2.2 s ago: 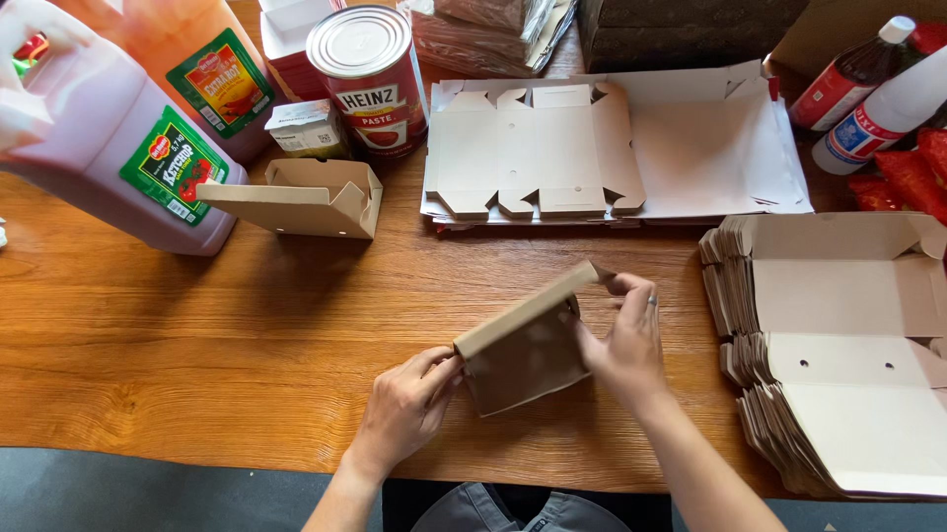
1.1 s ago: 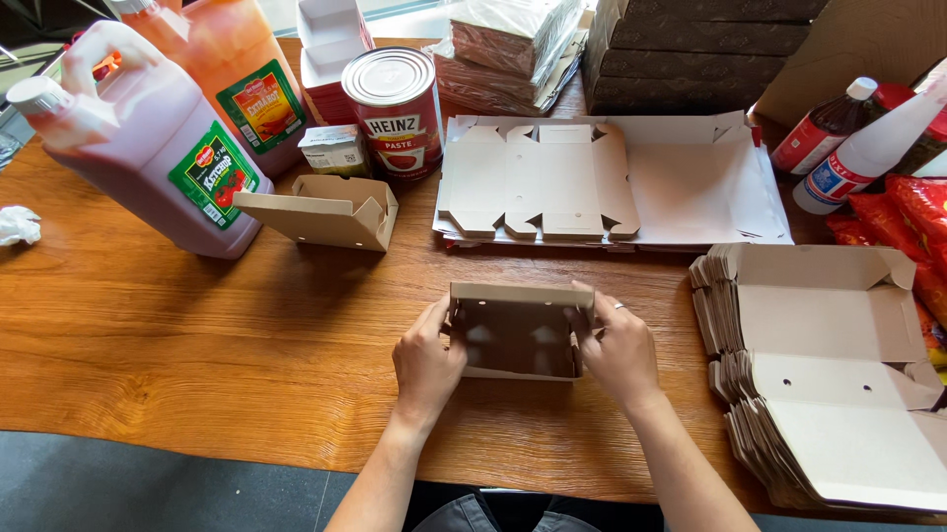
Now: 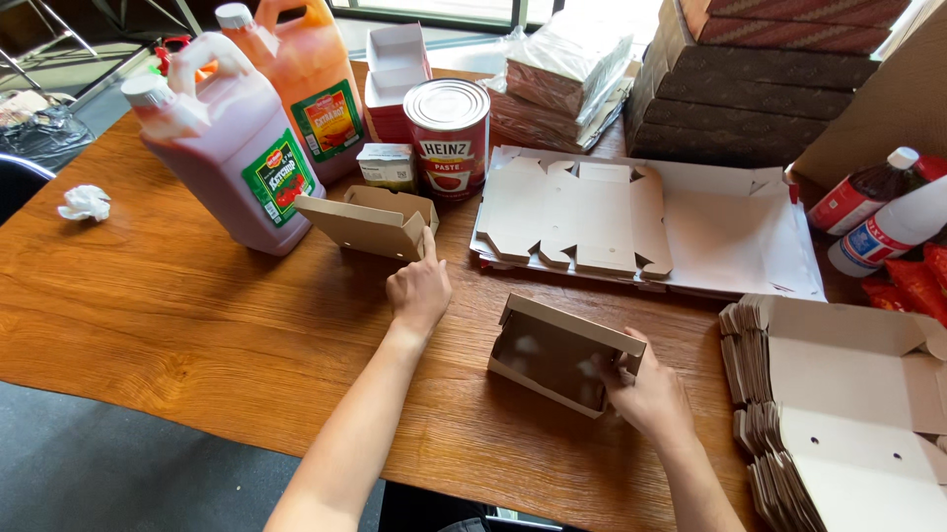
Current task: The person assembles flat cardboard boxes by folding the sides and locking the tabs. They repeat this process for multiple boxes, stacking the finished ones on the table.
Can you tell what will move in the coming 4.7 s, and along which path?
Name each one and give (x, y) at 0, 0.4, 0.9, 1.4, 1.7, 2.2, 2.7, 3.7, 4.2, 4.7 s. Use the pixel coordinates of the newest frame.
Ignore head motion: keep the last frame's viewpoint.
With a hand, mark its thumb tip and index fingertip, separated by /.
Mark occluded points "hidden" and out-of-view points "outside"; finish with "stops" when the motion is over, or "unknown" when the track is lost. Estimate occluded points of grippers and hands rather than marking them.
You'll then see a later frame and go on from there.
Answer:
folded brown cardboard box: (564, 355) (561, 356) (532, 320) (405, 282) (403, 277) (411, 274) (413, 271) (394, 259) (388, 257) (395, 260)
folded brown cardboard box: (373, 225) (370, 226) (374, 265) (362, 266) (364, 262) (365, 258) (368, 255) stops
left hand: (445, 266)/(427, 231) (396, 270)/(404, 253) (354, 303)/(348, 309) (339, 325)/(332, 312) (333, 316)/(328, 306) (349, 310)/(333, 298) (382, 326)/(347, 302) (375, 339)/(364, 324) (383, 338)/(370, 327) (375, 332)/(375, 324)
right hand: (598, 370)/(621, 328) (589, 395)/(596, 372) (570, 323)/(580, 324) (440, 274)/(437, 263) (456, 277)/(452, 265) (459, 267)/(466, 263) (456, 272)/(459, 266) (435, 284)/(425, 281) (421, 298)/(414, 283) (393, 305)/(390, 306)

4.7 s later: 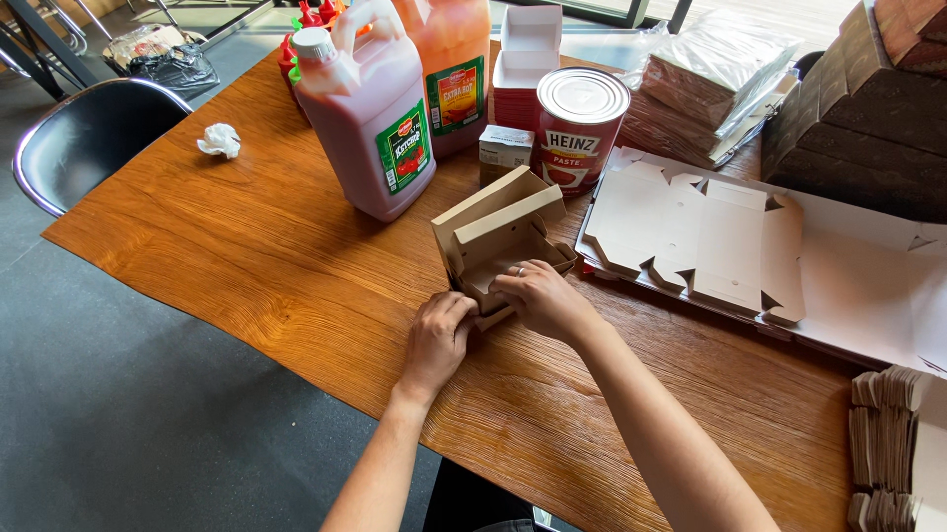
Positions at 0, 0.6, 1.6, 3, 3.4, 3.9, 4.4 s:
folded brown cardboard box: (509, 251) (504, 258) (492, 257) (427, 229) (452, 211) (463, 204) (540, 236)
folded brown cardboard box: (493, 241) (497, 242) (486, 238) (417, 213) (445, 195) (455, 188) (528, 259)
left hand: (475, 320)/(476, 312) (485, 318)/(474, 297) (472, 300)/(446, 282) (425, 279)/(391, 255) (438, 259)/(412, 234) (437, 258)/(414, 221) (544, 345)/(521, 303)
right hand: (499, 296)/(495, 296) (539, 274)/(540, 264) (542, 251)/(543, 249) (486, 250)/(491, 239) (495, 264)/(508, 230) (496, 267)/(515, 232) (777, 509)/(767, 448)

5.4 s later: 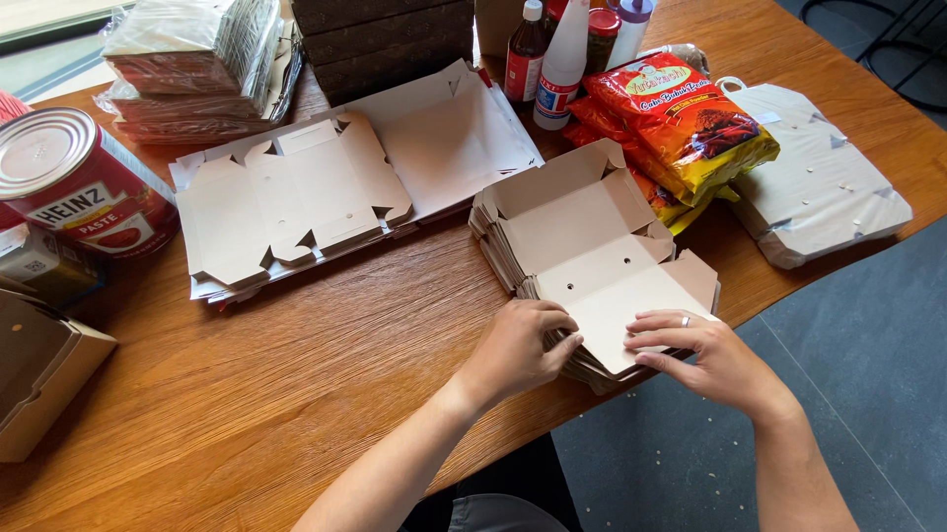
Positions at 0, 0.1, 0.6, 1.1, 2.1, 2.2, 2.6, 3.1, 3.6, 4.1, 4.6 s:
flat die-cut cardboard box blank: (595, 263) (595, 263) (595, 258) (593, 258) (594, 263) (594, 262) (597, 264) (621, 238) (537, 219) (373, 362) (368, 377)
left hand: (583, 338)/(577, 331) (586, 337)/(583, 330) (582, 320)/(581, 315) (579, 329)/(577, 317) (578, 346)/(573, 322) (578, 347)/(574, 322) (576, 350)/(572, 325) (578, 357)/(558, 299) (471, 322)/(504, 292) (306, 438)/(285, 401) (329, 465)/(309, 462)
right hand: (637, 362)/(622, 347) (637, 362)/(623, 346) (637, 352)/(619, 341) (622, 357)/(613, 351) (693, 287)/(703, 254) (692, 288)/(699, 260) (685, 288)/(690, 265) (745, 246)/(751, 242) (688, 235)/(692, 221) (441, 399)/(444, 350) (429, 429)/(417, 383)

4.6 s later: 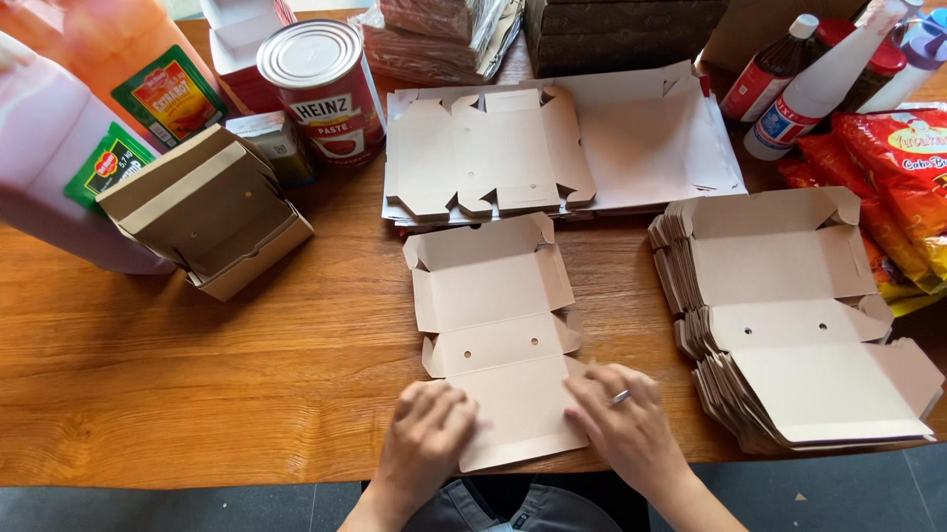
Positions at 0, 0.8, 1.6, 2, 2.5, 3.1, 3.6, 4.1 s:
left hand: (479, 407)/(464, 396) (480, 445)/(482, 447) (486, 445)/(497, 440) (506, 477)/(500, 436) (474, 480)/(475, 432) (481, 480)/(481, 433) (460, 480)/(463, 432) (490, 435)/(507, 436)
right hand: (566, 412)/(574, 365) (542, 436)/(546, 441) (541, 436)/(529, 433) (518, 465)/(505, 431) (544, 469)/(542, 427) (543, 472)/(540, 430) (563, 461)/(563, 420) (612, 417)/(573, 397)

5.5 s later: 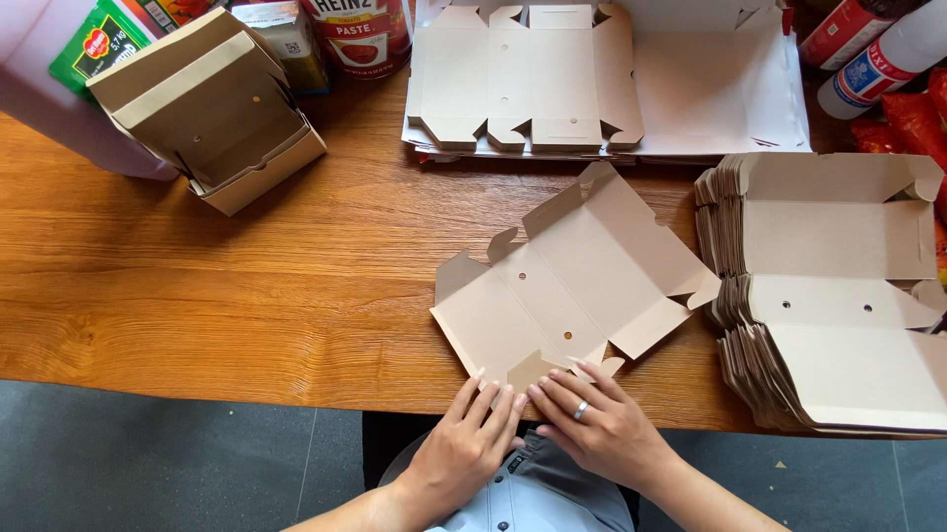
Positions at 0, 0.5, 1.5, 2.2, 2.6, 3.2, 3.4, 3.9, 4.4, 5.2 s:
flat die-cut cardboard box blank: (570, 288) (568, 289) (574, 310) (574, 307) (575, 307) (538, 304) (530, 295) (524, 289) stops
left hand: (530, 438)/(521, 396) (507, 421)/(514, 403) (522, 375)/(541, 357) (531, 398)/(538, 370) (539, 405)/(554, 369) (543, 387)/(536, 368) (543, 361)/(551, 356) (540, 347)/(551, 317) (535, 380)/(555, 352) (525, 395)/(533, 359)
right hand: (538, 425)/(532, 389) (579, 384)/(570, 354) (550, 364)/(556, 367) (548, 407)/(562, 367) (550, 398)/(567, 369) (605, 377)/(591, 375) (588, 366)/(584, 366) (578, 349)/(591, 330) (581, 383)/(564, 350) (582, 383)/(597, 354)

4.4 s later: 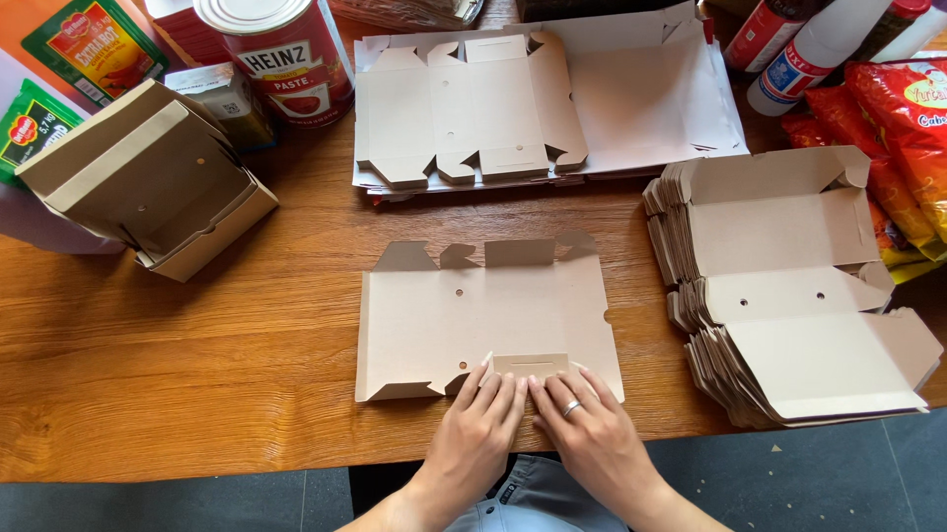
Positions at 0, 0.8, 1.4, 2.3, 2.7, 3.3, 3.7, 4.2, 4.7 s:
flat die-cut cardboard box blank: (488, 321) (485, 322) (482, 325) (458, 319) stops
left hand: (507, 415)/(524, 383) (499, 431)/(504, 393) (524, 432)/(536, 388) (534, 421)/(543, 389) (535, 435)/(547, 396) (531, 431)/(545, 389) (532, 432)/(537, 381) (535, 433)/(544, 386) (531, 436)/(542, 389)
right hand: (553, 412)/(532, 381) (554, 412)/(565, 380) (542, 409)/(544, 378) (563, 386)/(577, 364) (562, 390)/(565, 383) (554, 420)/(553, 387) (551, 420)/(554, 384) (550, 418)/(549, 389) (578, 408)/(577, 384)

